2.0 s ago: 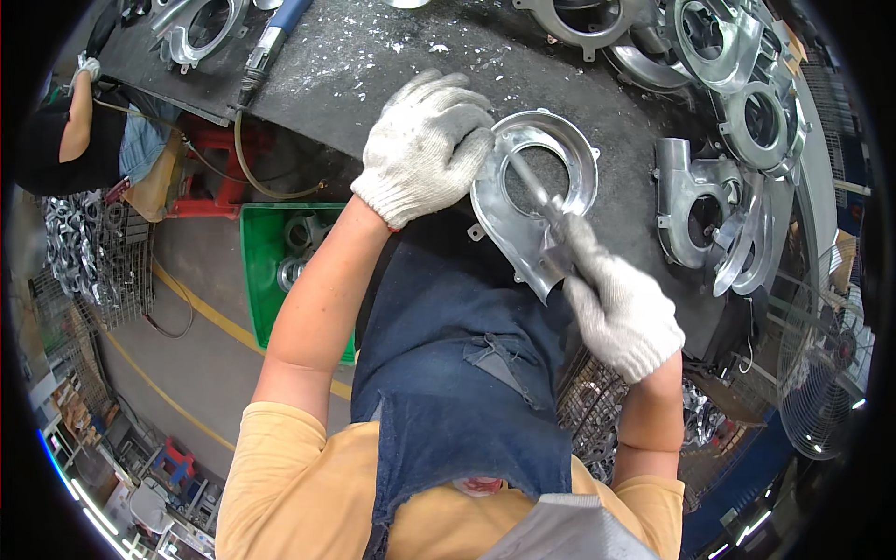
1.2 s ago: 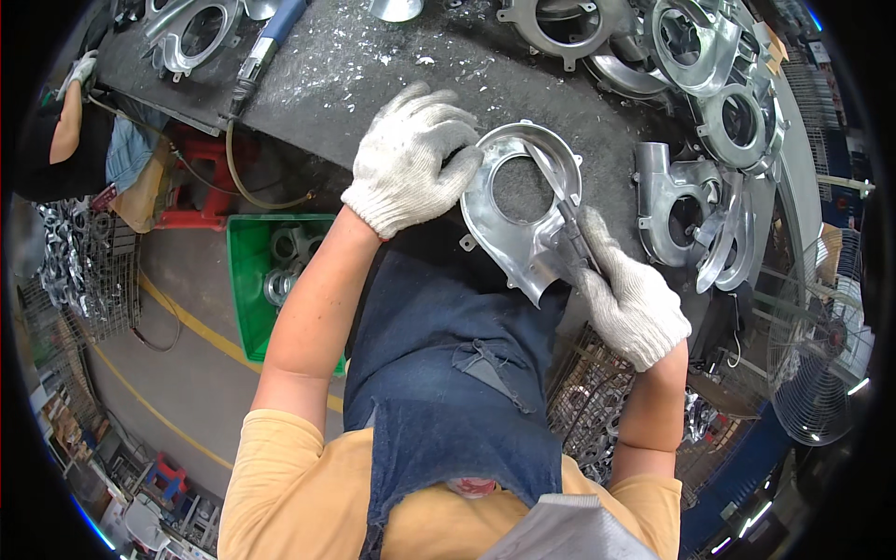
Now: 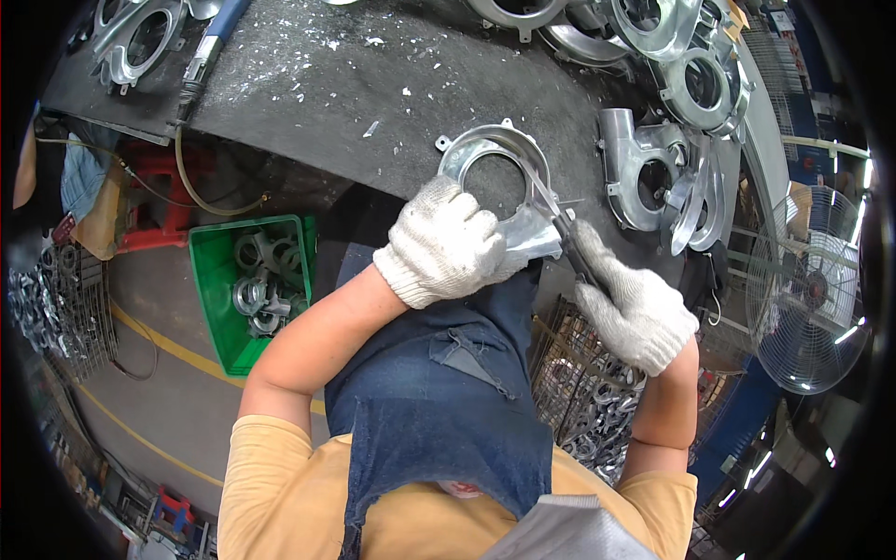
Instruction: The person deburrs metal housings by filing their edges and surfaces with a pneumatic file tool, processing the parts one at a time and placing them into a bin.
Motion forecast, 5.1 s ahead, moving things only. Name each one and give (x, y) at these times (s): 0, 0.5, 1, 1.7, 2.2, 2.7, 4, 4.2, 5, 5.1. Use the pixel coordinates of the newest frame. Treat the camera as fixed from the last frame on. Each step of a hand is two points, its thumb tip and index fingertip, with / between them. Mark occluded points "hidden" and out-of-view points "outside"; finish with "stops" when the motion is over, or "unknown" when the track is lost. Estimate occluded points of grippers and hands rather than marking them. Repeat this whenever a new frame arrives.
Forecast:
pneumatic file tool: (566, 235) (567, 227) (541, 257) (543, 253) (555, 235) (548, 260) (512, 353) (513, 303) (491, 259) (479, 268)
spiral metal housing: (498, 196) (493, 195) (470, 204) (473, 196) (464, 196) (475, 219) (447, 213) (457, 211) (460, 194) (456, 192)
left hand: (502, 258)/(478, 246) (503, 269)/(481, 250) (466, 268)/(439, 266) (451, 246)/(442, 254) (454, 254)/(432, 253) (502, 280)/(482, 291) (442, 250)/(410, 240) (465, 292)/(418, 254) (402, 228)/(396, 163) (394, 226)/(397, 179)
right hand: (584, 291)/(583, 230) (585, 278)/(580, 210) (514, 283)/(530, 252) (537, 261)/(550, 242) (532, 250)/(546, 235) (529, 275)/(547, 248) (531, 363)/(513, 347) (530, 331)/(522, 304) (477, 258)/(497, 251) (464, 281)/(478, 271)

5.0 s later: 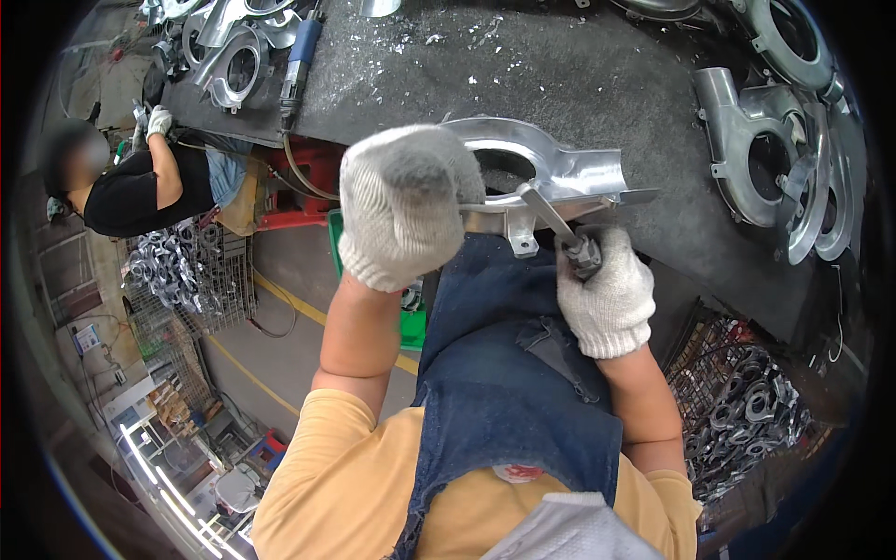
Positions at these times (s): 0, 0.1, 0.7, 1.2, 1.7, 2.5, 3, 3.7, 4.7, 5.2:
pneumatic file tool: (578, 249) (564, 257) (627, 263) (615, 268) (616, 264) (627, 283) (621, 257) (597, 306) (631, 320) (583, 306)
spiral metal housing: (518, 179) (518, 177) (531, 143) (542, 175) (527, 190) (543, 150) (546, 177) (538, 219) (539, 208) (535, 206)
left hand: (457, 215)/(448, 154) (458, 212)/(454, 168) (487, 215)/(491, 184) (565, 275)/(558, 258) (556, 288)/(530, 282) (585, 272)/(580, 217) (507, 285)/(499, 234) (497, 279)/(488, 263) (549, 272)/(542, 231) (508, 232)/(502, 232)
right hand: (562, 247)/(584, 241) (546, 270)/(564, 260) (587, 289)/(599, 273) (589, 280)/(605, 264) (590, 293)/(596, 276) (589, 313)/(598, 292) (583, 278)/(595, 265) (565, 314)/(573, 279) (628, 326)/(642, 305) (560, 372)/(565, 355)

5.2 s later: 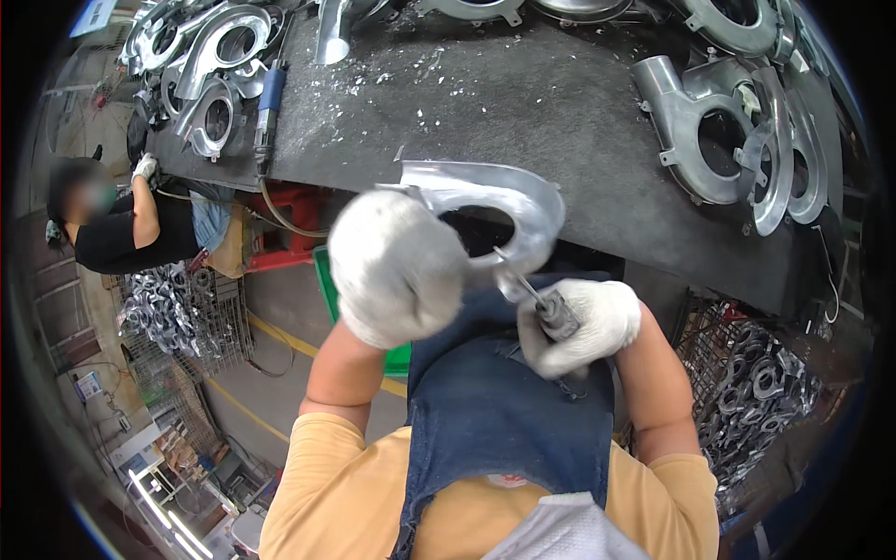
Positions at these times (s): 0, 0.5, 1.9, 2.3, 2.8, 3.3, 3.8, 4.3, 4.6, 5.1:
pneumatic file tool: (552, 309) (593, 270) (593, 273) (574, 286) (620, 309) (607, 274) (599, 347) (595, 296) (612, 291) (542, 320)
spiral metal housing: (479, 220) (469, 171) (510, 159) (487, 192) (507, 201) (507, 193) (527, 209) (554, 217) (551, 217) (535, 233)
left hand: (456, 247)/(452, 248) (469, 239)/(464, 205) (441, 226)/(446, 183) (432, 237)/(422, 200) (421, 269)/(439, 229) (430, 257)/(437, 213) (496, 294)/(490, 260) (552, 317)/(548, 295) (543, 318)/(539, 293) (489, 329)/(489, 301)
right hand: (536, 376)/(541, 359) (548, 310)/(557, 297) (563, 285)/(577, 272) (557, 309)/(569, 290) (623, 349)/(618, 319) (591, 272)/(606, 263) (570, 400)/(569, 373) (574, 296)/(593, 271) (569, 306)/(593, 277) (518, 374)/(520, 353)

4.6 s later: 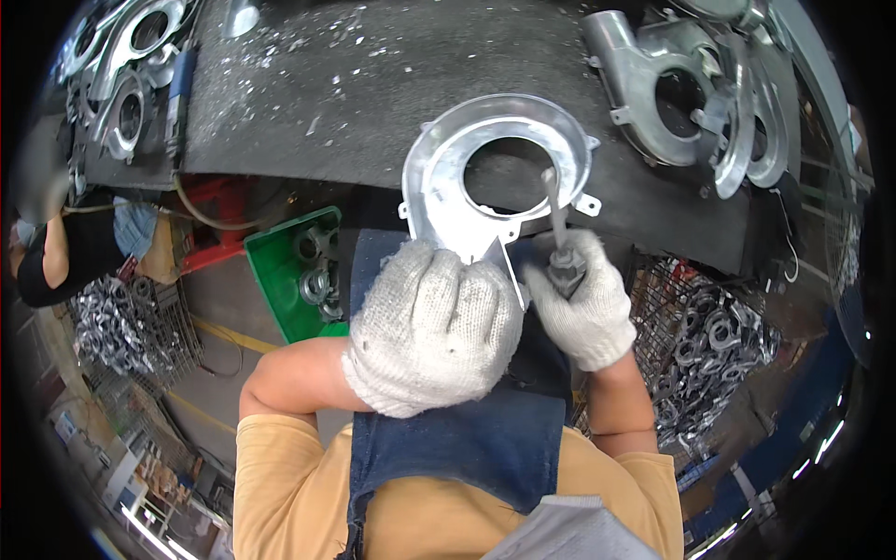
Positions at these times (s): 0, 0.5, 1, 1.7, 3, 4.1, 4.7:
pneumatic file tool: (564, 260) (490, 298) (477, 335) (502, 238) (563, 237) (584, 237) (544, 234)
spiral metal housing: (491, 186) (474, 204) (477, 203) (427, 175) (245, 285) hidden hidden
spiral metal housing: (658, 91) (658, 91) (658, 91) (658, 91) (658, 91) (356, 112) (372, 120)
left hand: (492, 298)/(484, 274) (432, 313)/(429, 284) (428, 304)/(425, 279) (376, 254)/(370, 230) (202, 297)/(205, 295) (287, 119)/(363, 102) (349, 116)/(323, 69)
right hand: (518, 280)/(541, 247) (471, 359)/(469, 335) (457, 363)/(464, 330) (477, 296)/(480, 286) (566, 222)/(539, 218) (558, 285)/(602, 212) (572, 290)/(543, 225)

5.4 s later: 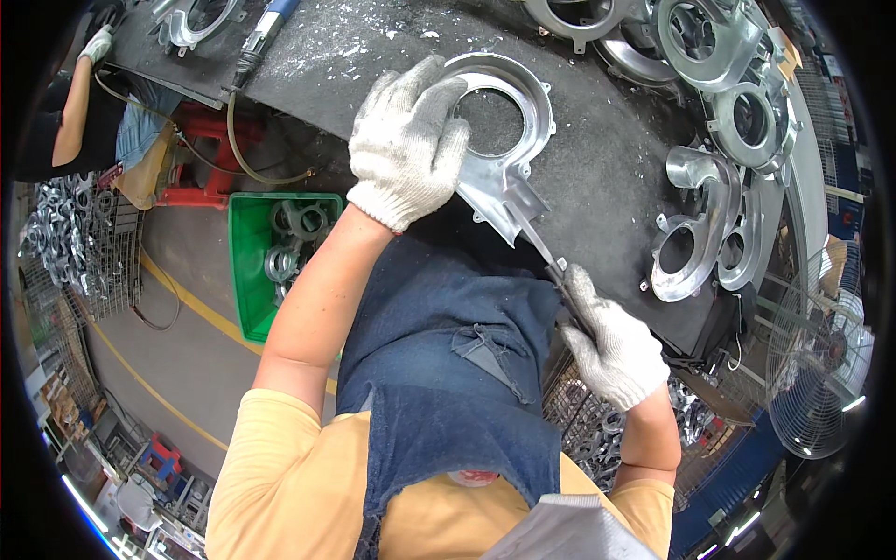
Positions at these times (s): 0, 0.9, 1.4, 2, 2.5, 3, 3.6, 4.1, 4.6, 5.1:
pneumatic file tool: (567, 287) (554, 253) (550, 248) (514, 197) (538, 166) (539, 168) (569, 156) (595, 193) (601, 210) (606, 224)
spiral metal housing: (490, 143) (489, 141) (499, 144) (498, 142) (497, 140) (498, 142) (509, 140) (520, 156) (526, 167) (494, 160)
left hand: (460, 124)/(464, 83) (464, 117)/(467, 80) (458, 92)/(457, 67) (438, 88)/(441, 79) (441, 88)/(440, 83) (444, 91)/(445, 84) (465, 121)/(452, 95) (495, 189)/(477, 173) (527, 219)/(499, 206) (496, 234)/(458, 226)
right hand: (572, 334)/(574, 271) (561, 306)/(569, 249) (567, 294)/(558, 249) (540, 255)/(527, 197) (555, 209)/(540, 153) (566, 213)/(551, 155) (595, 197)/(587, 143) (612, 233)/(608, 168) (622, 256)/(621, 191) (589, 277)/(611, 225)

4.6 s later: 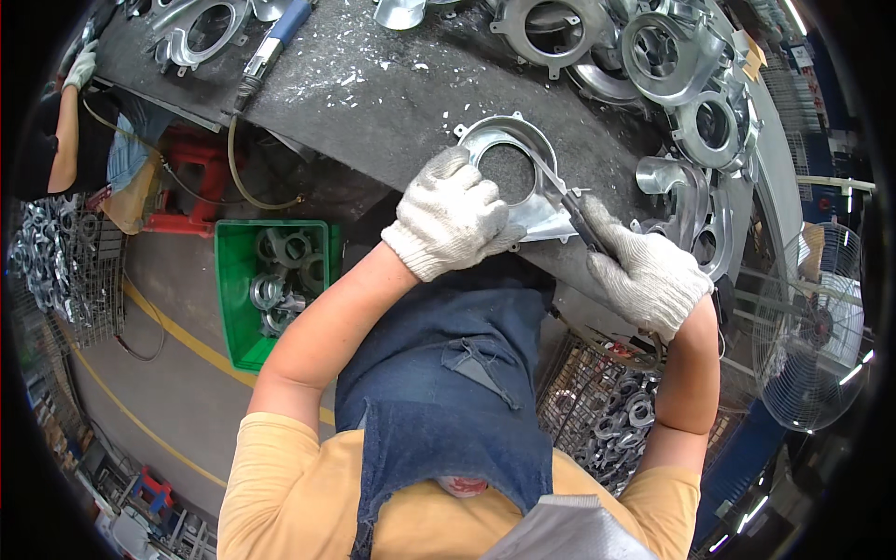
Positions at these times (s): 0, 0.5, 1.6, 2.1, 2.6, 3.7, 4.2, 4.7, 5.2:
pneumatic file tool: (578, 220) (584, 232) (553, 271) (540, 278) (567, 284) (496, 362) (529, 327) (516, 286) (510, 362)
spiral metal housing: (511, 185) (477, 181) (489, 213) (480, 216) (508, 233) (487, 216) (485, 218) (504, 206) (485, 206)
left hand: (511, 233)/(485, 223) (484, 248)/(450, 243) (444, 250)/(438, 257) (455, 266)/(436, 260) (521, 285)/(496, 304) (461, 253)/(444, 243) (486, 284)/(463, 244) (475, 216)/(490, 183) (455, 260)/(454, 253)
right hand: (601, 258)/(595, 201) (572, 282)/(589, 233) (540, 282)/(560, 267) (531, 306)/(534, 289) (554, 290)/(574, 273) (516, 373)/(497, 358) (544, 355)/(545, 332) (504, 280)/(525, 277) (527, 393)/(511, 385)

